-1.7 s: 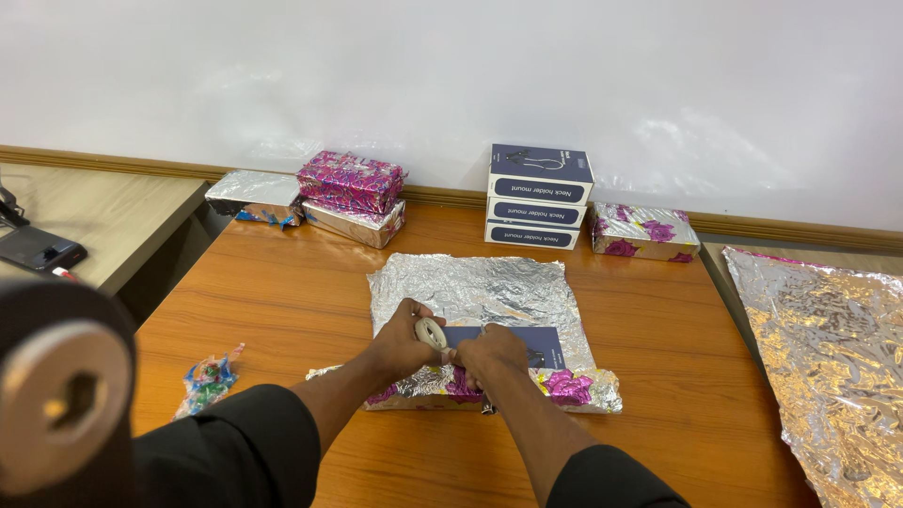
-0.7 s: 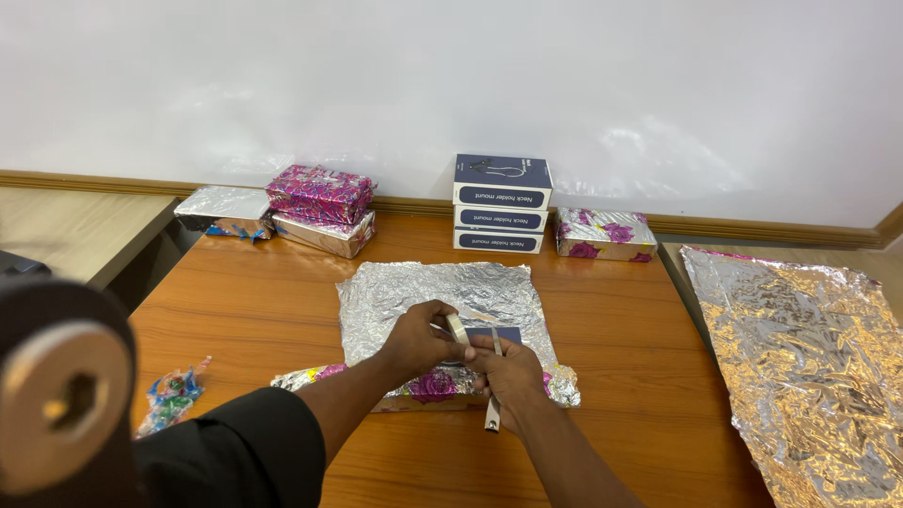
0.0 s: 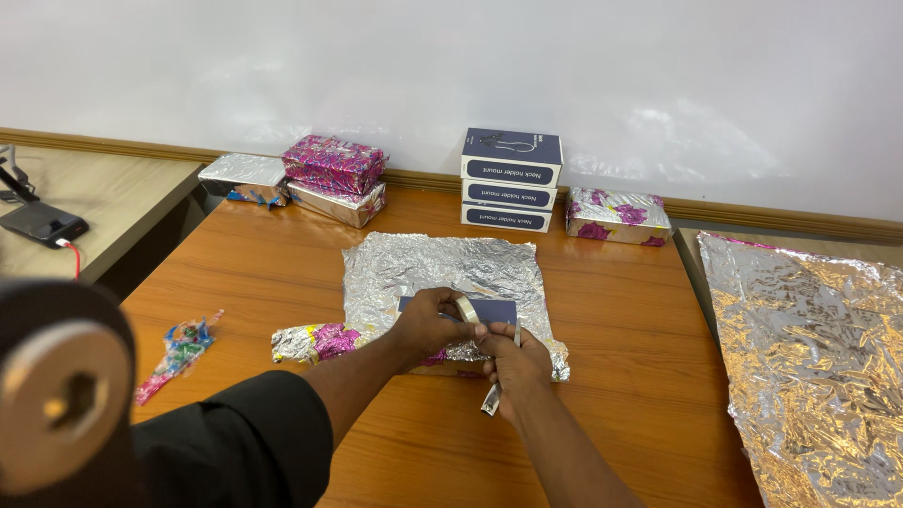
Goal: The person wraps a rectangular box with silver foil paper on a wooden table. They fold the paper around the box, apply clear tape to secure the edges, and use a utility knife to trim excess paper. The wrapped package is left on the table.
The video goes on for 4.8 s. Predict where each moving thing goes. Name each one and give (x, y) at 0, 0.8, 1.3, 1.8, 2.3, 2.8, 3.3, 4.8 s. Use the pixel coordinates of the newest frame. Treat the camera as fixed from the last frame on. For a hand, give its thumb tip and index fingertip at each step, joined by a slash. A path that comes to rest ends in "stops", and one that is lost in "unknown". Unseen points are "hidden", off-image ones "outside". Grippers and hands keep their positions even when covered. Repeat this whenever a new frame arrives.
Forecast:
clear tape roll: (466, 310) (459, 319) (481, 309) (483, 307) (482, 306) (487, 303) (489, 308) (494, 307)
silver utility knife: (501, 380) (486, 397) (506, 390) (507, 390) (493, 391) (491, 385) (489, 389) (490, 380)
left hand: (482, 333)/(475, 310) (471, 343)/(465, 319) (495, 326)/(485, 293) (497, 320)/(486, 290) (494, 328)/(495, 289) (495, 324)/(500, 288) stops
right hand: (477, 334)/(488, 330) (473, 347)/(490, 345) (499, 338)/(511, 335) (502, 333)/(509, 325) (491, 338)/(496, 333) (496, 332)/(498, 328) (494, 339)/(493, 346) (496, 329)/(494, 343)

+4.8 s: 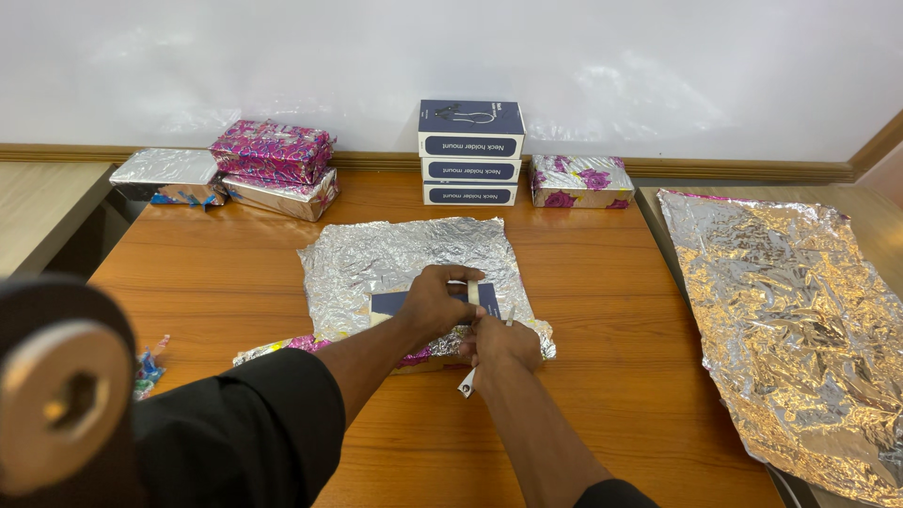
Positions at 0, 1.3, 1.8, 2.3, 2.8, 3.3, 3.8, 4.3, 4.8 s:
silver utility knife: (477, 368) (503, 375) (529, 337) (503, 288) (501, 285) (500, 283) (498, 280) (492, 276) hidden
left hand: (481, 315)/(481, 278) (484, 313)/(475, 285) (480, 308)/(472, 281) (486, 329)/(466, 270) (491, 334)/(470, 288) (483, 329)/(466, 285) (485, 329)/(463, 286) (486, 332)/(460, 283) (487, 329)/(463, 278)
right hand: (477, 316)/(477, 330) (478, 325)/(494, 328) (495, 311)/(498, 307) (488, 302)/(481, 294) (477, 293)/(483, 282) (474, 292)/(475, 286) (471, 293)/(473, 286) (467, 288)/(470, 275) (463, 298)/(470, 279)

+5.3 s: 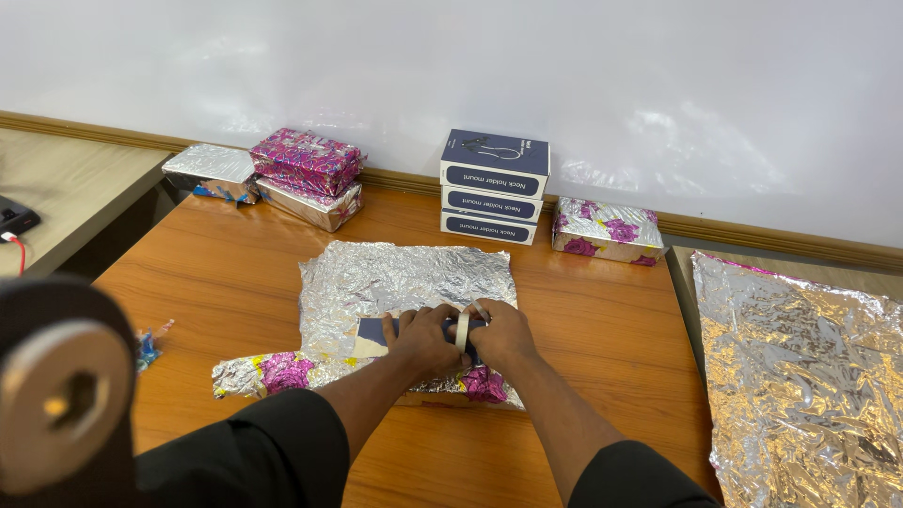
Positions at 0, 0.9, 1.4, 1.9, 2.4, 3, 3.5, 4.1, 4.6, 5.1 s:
clear tape roll: (463, 330) (462, 329) (461, 328) (456, 327) (459, 335) (447, 337) stops
silver utility knife: hidden hidden hidden hidden (504, 412) (480, 421) (476, 423) (478, 428) (483, 417) (495, 411)
left hand: (469, 367)/(456, 313) (464, 360)/(453, 317) (468, 360)/(456, 316) (462, 356)/(448, 312) (460, 366)/(462, 302) (448, 361)/(453, 316) (447, 363)/(451, 317) (446, 369)/(452, 319) (446, 370)/(448, 326) (455, 367)/(448, 320)
right hand: (454, 332)/(466, 319) (454, 331)/(460, 314) (459, 322)/(465, 310) (483, 320)/(474, 337) (482, 379)/(476, 359) (472, 374)/(460, 365) (469, 370)/(462, 360) (464, 366)/(465, 362) (470, 357)/(472, 354) (460, 367)/(496, 351)

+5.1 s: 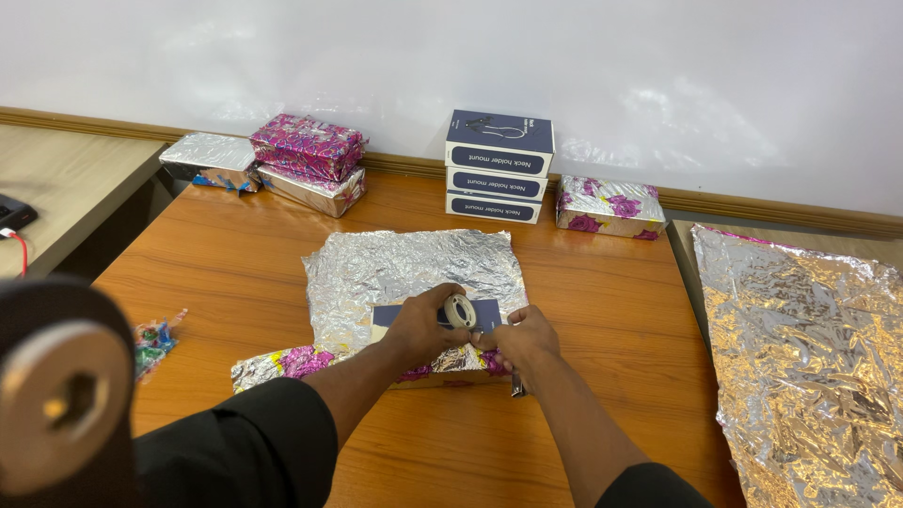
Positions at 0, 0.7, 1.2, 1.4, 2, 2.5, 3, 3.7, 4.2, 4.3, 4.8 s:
clear tape roll: (459, 312) (457, 308) (452, 308) (445, 308) (402, 321) (407, 308) (466, 296) (471, 289) (468, 291) stops
silver utility knife: (515, 378) (512, 379) (514, 388) (504, 398) (497, 402) (490, 389) (547, 353) (578, 364) stops
left hand: (472, 340)/(461, 296) (465, 334)/(458, 292) (466, 331)/(457, 293) (456, 334)/(447, 296) (415, 347)/(408, 306) (419, 336)/(410, 292) (481, 319)/(467, 288) (484, 300)/(478, 293) (481, 307)/(475, 292) stops
right hand: (476, 340)/(509, 324) (481, 329)/(501, 323) (469, 331)/(498, 332) (474, 328)/(496, 329) (488, 323)/(497, 326) (464, 331)/(479, 331) (548, 313)/(546, 314) (502, 308)/(494, 291) (491, 303)/(496, 288) (492, 304)/(497, 290) (488, 310)/(494, 294)

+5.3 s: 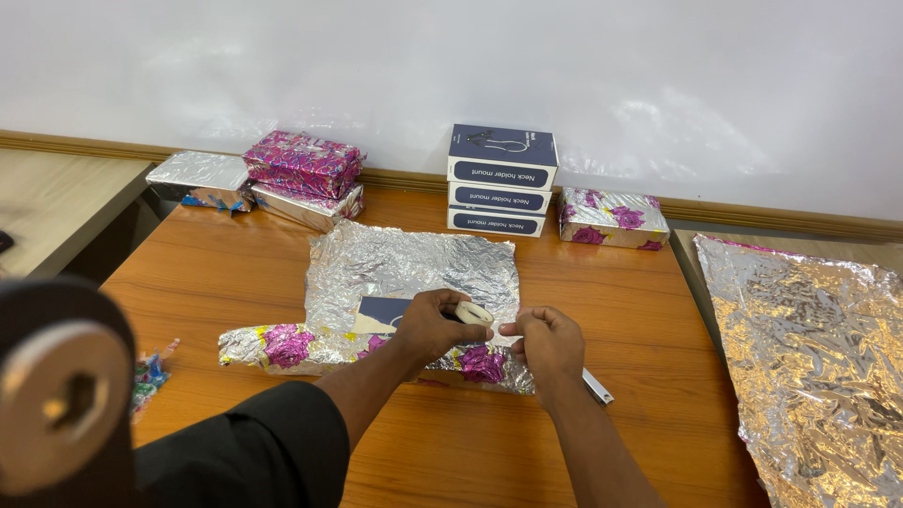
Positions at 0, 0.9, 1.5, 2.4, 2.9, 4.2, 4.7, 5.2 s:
clear tape roll: (473, 313) (548, 325) (551, 329) stops
navy and white cardboard box: (418, 320) (418, 320) (418, 320) (419, 339) hidden hidden hidden hidden
silver foil wrapping sheet with pink flowers: (408, 296) (408, 296) (408, 296) (411, 322) (412, 322) (401, 339) (409, 337) (409, 335)
left hand: (487, 337)/(472, 307) (452, 329)/(439, 290) (442, 334)/(435, 301) (406, 329)/(412, 327) (393, 400)/(410, 319) (420, 371)/(415, 325) (422, 371)/(412, 321) (419, 369)/(411, 319)
right hand: (523, 316)/(516, 318) (562, 333)/(555, 317) (560, 339)/(560, 319) (433, 421)/(422, 329) (428, 367)/(449, 319) (426, 373)/(435, 330) (430, 377)/(436, 343) (423, 375)/(431, 331)

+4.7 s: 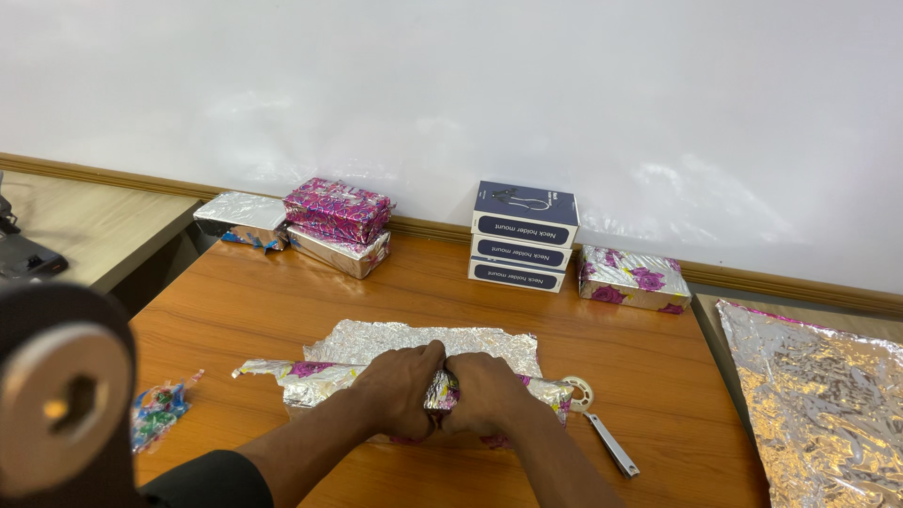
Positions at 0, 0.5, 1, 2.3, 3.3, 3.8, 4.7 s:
left hand: (440, 420)/(433, 368) (437, 419)/(431, 366) (433, 354)/(441, 324) (435, 350)/(443, 332) (446, 339)/(449, 337) (450, 338)/(451, 335) (442, 389)/(444, 352)
right hand: (448, 428)/(455, 392) (441, 426)/(452, 379) (433, 434)/(449, 386) (431, 420)/(430, 360) (434, 414)/(439, 365) (433, 410)/(439, 372) (437, 408)/(440, 364)

